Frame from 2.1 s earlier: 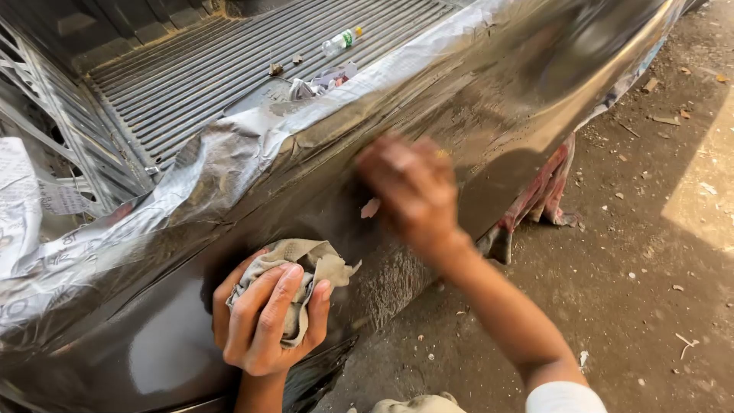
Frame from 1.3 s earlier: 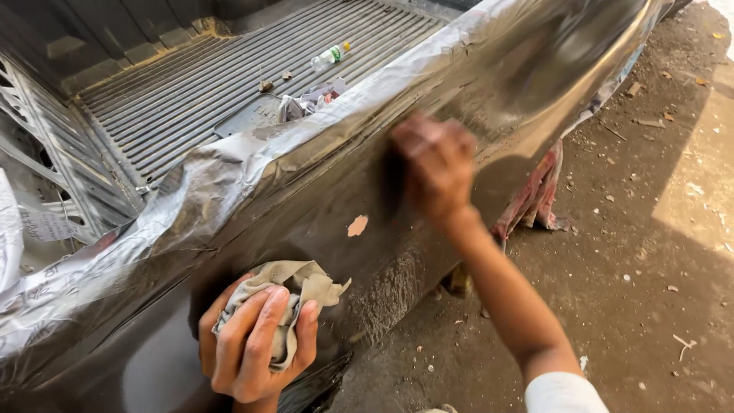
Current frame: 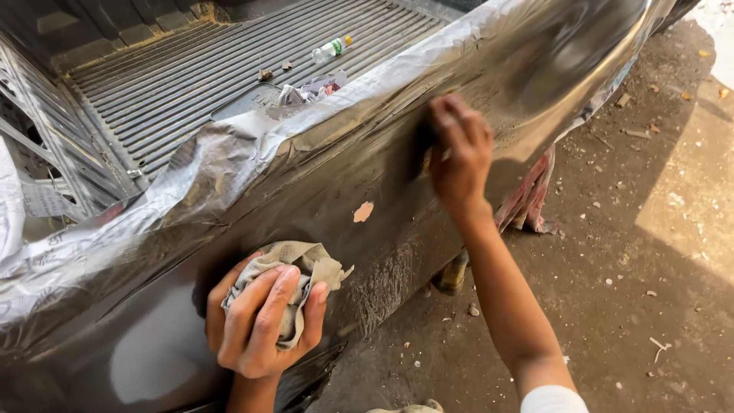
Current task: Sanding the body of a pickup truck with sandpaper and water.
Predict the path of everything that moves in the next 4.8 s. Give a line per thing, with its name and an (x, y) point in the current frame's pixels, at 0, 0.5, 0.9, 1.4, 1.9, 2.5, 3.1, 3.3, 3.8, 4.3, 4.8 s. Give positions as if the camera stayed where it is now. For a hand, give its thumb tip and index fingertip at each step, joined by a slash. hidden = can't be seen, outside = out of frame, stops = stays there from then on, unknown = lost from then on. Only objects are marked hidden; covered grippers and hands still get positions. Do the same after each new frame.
dark sandpaper with yellow sponge pad: (443, 128) (456, 116) (441, 128) (463, 117) (412, 148) (412, 157) (464, 130) (412, 162) (460, 117) (541, 96) (459, 148)
right hand: (440, 131)/(435, 100) (444, 124)/(434, 107) (425, 144)/(415, 113) (457, 131)/(453, 98) (416, 158)/(408, 124) (423, 175)/(399, 147) (466, 138)/(464, 106) (422, 162)/(401, 149) (473, 129)/(474, 119) (529, 106)/(546, 110) (459, 161)/(462, 128)

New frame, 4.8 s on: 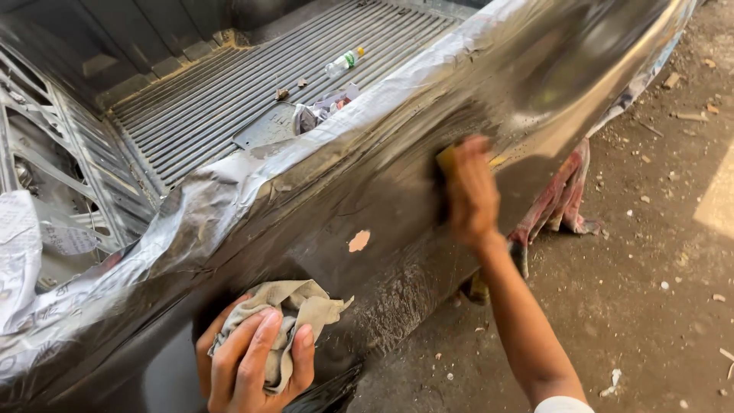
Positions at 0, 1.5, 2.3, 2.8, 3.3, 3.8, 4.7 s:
dark sandpaper with yellow sponge pad: (458, 168) (518, 158) (389, 214) (465, 132) (481, 126) (456, 135) (489, 154)
left hand: (303, 318)/(272, 313) (294, 311)/(269, 305) (300, 312)/(275, 309) (295, 309)/(271, 306) (292, 309)/(267, 306) (296, 311)/(271, 307) (297, 303)/(273, 301)
right hand: (459, 180)/(459, 147) (518, 170)/(536, 151) (374, 245)/(393, 198) (466, 175)/(479, 110) (478, 134)/(504, 99) (448, 138)/(462, 114) (474, 165)/(500, 137)

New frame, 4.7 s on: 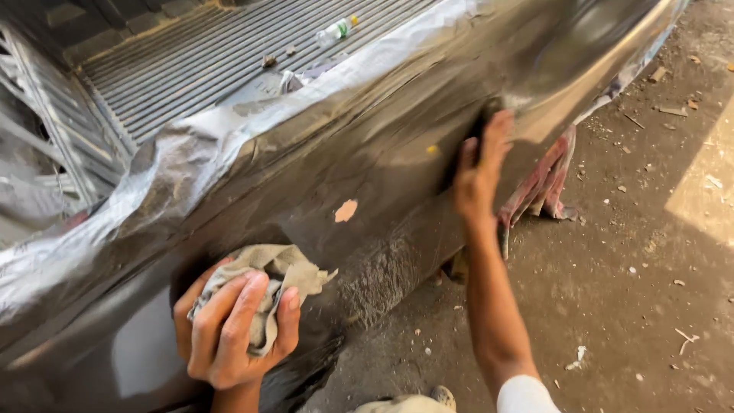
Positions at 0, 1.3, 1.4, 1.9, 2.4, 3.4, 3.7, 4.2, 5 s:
dark sandpaper with yellow sponge pad: (487, 128) (461, 149) (389, 204) (405, 156) (469, 76) (390, 187) (384, 186) (460, 161) (454, 103)
left hand: (285, 279)/(259, 277) (290, 276)/(267, 274) (290, 279)/(266, 274) (293, 279)/(265, 275) (294, 279)/(270, 275) (296, 277)/(269, 274) (292, 280)/(268, 276) (294, 282)/(271, 279) (303, 283)/(278, 279)
right hand: (472, 139)/(500, 110) (450, 153)/(481, 120) (372, 230)/(394, 189) (393, 183)/(424, 136) (432, 107)/(461, 62) (415, 155)/(435, 108) (409, 162)/(421, 131) (450, 172)/(481, 168) (427, 129)/(459, 88)

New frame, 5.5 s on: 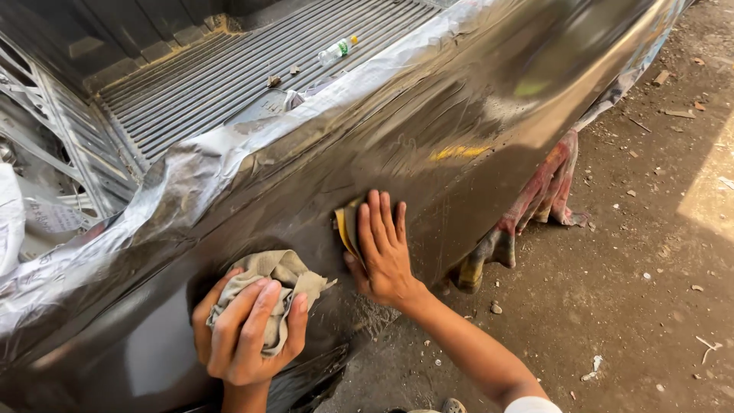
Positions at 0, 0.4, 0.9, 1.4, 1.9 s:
crumpled beige rag: (270, 291) (261, 293) (279, 290) (393, 330) (463, 394)
dark sandpaper with yellow sponge pad: (358, 228) (399, 192) (444, 167) (486, 105) (503, 46)
left hand: (297, 288)/(276, 284) (292, 289)/(270, 285) (306, 288)/(283, 284) (388, 321)/(370, 317) (445, 386)/(430, 391)
right hand: (359, 236)/(378, 194) (380, 220)/(408, 186) (429, 182)/(461, 150) (482, 128)/(501, 85) (489, 69)/(510, 29)

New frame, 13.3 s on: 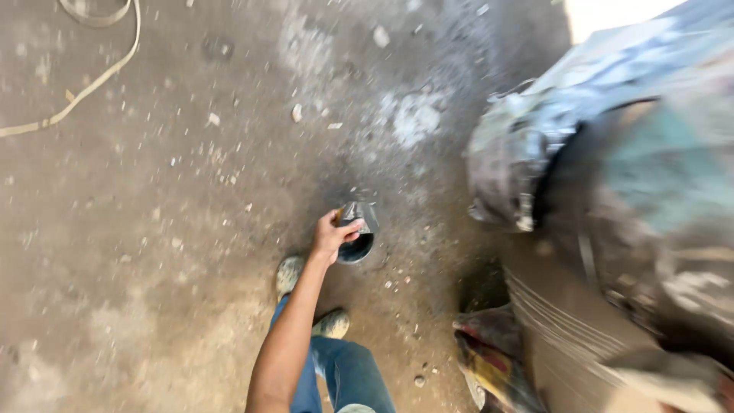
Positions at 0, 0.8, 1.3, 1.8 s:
dark sandpaper with yellow sponge pad: (357, 217) outside outside outside
left hand: (358, 221)/(346, 209) outside outside outside

